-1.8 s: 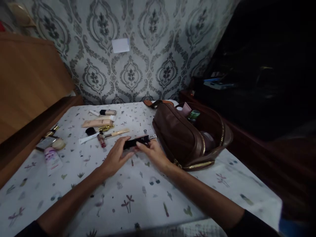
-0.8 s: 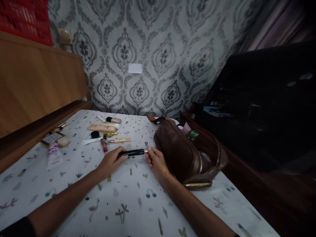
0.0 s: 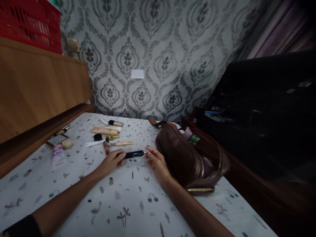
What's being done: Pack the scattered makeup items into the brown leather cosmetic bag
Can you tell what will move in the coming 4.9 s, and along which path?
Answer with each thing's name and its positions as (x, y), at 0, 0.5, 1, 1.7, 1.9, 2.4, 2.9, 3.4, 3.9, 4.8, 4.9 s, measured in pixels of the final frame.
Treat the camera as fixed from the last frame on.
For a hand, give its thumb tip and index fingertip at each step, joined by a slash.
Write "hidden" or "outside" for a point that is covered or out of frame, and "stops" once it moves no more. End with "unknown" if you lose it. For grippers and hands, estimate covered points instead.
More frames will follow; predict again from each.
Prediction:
left hand: (126, 153)/(122, 162) (126, 152)/(122, 162) (128, 152)/(123, 162) (129, 152)/(124, 161) (129, 152)/(124, 160) (128, 152)/(125, 159) (127, 153)/(127, 153) stops
right hand: (146, 151)/(146, 149) (146, 152)/(145, 149) (148, 149)/(147, 154) (152, 146)/(147, 152) (149, 148)/(146, 151) (149, 147)/(146, 149) (148, 148)/(146, 149) (149, 148)/(146, 149) (148, 148)/(146, 151) (148, 150)/(149, 157) (149, 149)/(150, 157)

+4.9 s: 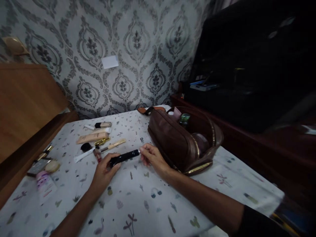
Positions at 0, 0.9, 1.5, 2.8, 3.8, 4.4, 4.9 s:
black cosmetic tube with silver cap: (126, 157) (171, 124) (196, 121) (188, 125) (189, 127) (187, 128) hidden
left hand: (120, 162)/(120, 156) (123, 163)/(124, 159) (123, 163)/(123, 161) (124, 164)/(124, 163) stops
right hand: (138, 147)/(143, 153) (189, 108)/(192, 114) (203, 108)/(209, 112) (197, 116)/(196, 120) (200, 121)/(199, 126) (200, 123)/(196, 124) (175, 112)/(180, 112)

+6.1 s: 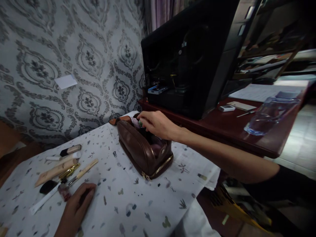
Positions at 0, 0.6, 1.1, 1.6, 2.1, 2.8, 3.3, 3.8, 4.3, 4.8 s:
beige concealer tube with silver cap: (84, 172) (84, 172) (84, 172) (84, 172) (92, 181) (98, 186) (97, 186) (97, 182) (95, 183) (95, 180)
left hand: (93, 192)/(95, 187) (93, 192)/(95, 187) (93, 188)/(97, 188) (87, 181)/(82, 172) (85, 183)/(87, 178) (93, 196)/(102, 187) (92, 191)/(94, 183) (90, 190)/(92, 187) (89, 191)/(91, 191) (87, 189)/(91, 183)
right hand: (140, 120)/(136, 121) (147, 123)/(144, 127) (118, 198)/(116, 197) (99, 190)/(95, 192) (100, 189)/(98, 192) (102, 194)/(97, 184) (102, 179)/(102, 175) (102, 170)/(105, 173) (102, 172)/(104, 172) (101, 171)/(105, 166)

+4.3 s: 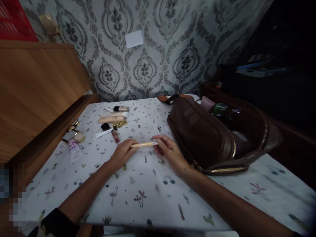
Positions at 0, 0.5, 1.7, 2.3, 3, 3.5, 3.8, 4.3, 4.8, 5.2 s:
right hand: (155, 139)/(152, 139) (156, 137)/(154, 135) (155, 137)/(157, 142) (157, 138)/(156, 137) (156, 138)/(155, 138) (157, 135)/(157, 142) (157, 136)/(159, 144) (157, 137)/(154, 135) stops

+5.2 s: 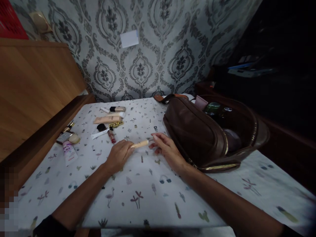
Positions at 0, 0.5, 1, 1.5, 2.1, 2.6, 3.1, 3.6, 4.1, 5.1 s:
beige concealer tube with silver cap: (142, 144) (139, 139) (140, 139) (141, 139) (142, 141) (142, 141) (144, 143) (142, 143) (142, 145) (271, 96)
left hand: (133, 147)/(134, 148) (128, 143)/(131, 144) (128, 143)/(131, 144) (129, 143)/(131, 145) (131, 145)/(133, 146) (130, 143)/(132, 146) (132, 146)/(133, 148) (131, 145)/(133, 147) (132, 147)/(133, 148) (133, 149)/(134, 143)
right hand: (152, 136)/(151, 136) (151, 138)/(152, 135) (151, 137)/(152, 135) (152, 137)/(151, 132) (162, 127)/(155, 136) (157, 132)/(155, 131) (158, 131)/(153, 138) (156, 132)/(152, 136) (151, 138)/(155, 144) outside

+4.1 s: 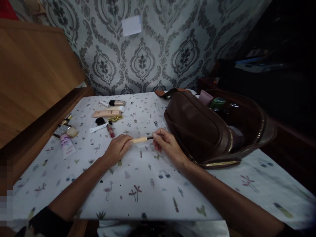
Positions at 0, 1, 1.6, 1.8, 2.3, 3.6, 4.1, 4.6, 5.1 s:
beige concealer tube with silver cap: (142, 140) (303, 85) outside outside (261, 120) (232, 119) (232, 119) (232, 119) hidden
small pink lip gloss: (111, 131) (111, 131) (111, 131) (111, 131) (111, 131) (111, 131) (111, 131) (111, 131) (116, 135)
left hand: (132, 141)/(133, 143) (132, 144)/(134, 138) (169, 153)/(176, 142) (208, 158)/(228, 144) (211, 157)/(232, 143) (174, 159)/(184, 147) (130, 138)/(133, 129) (104, 123)/(100, 113) (122, 134)/(116, 134)

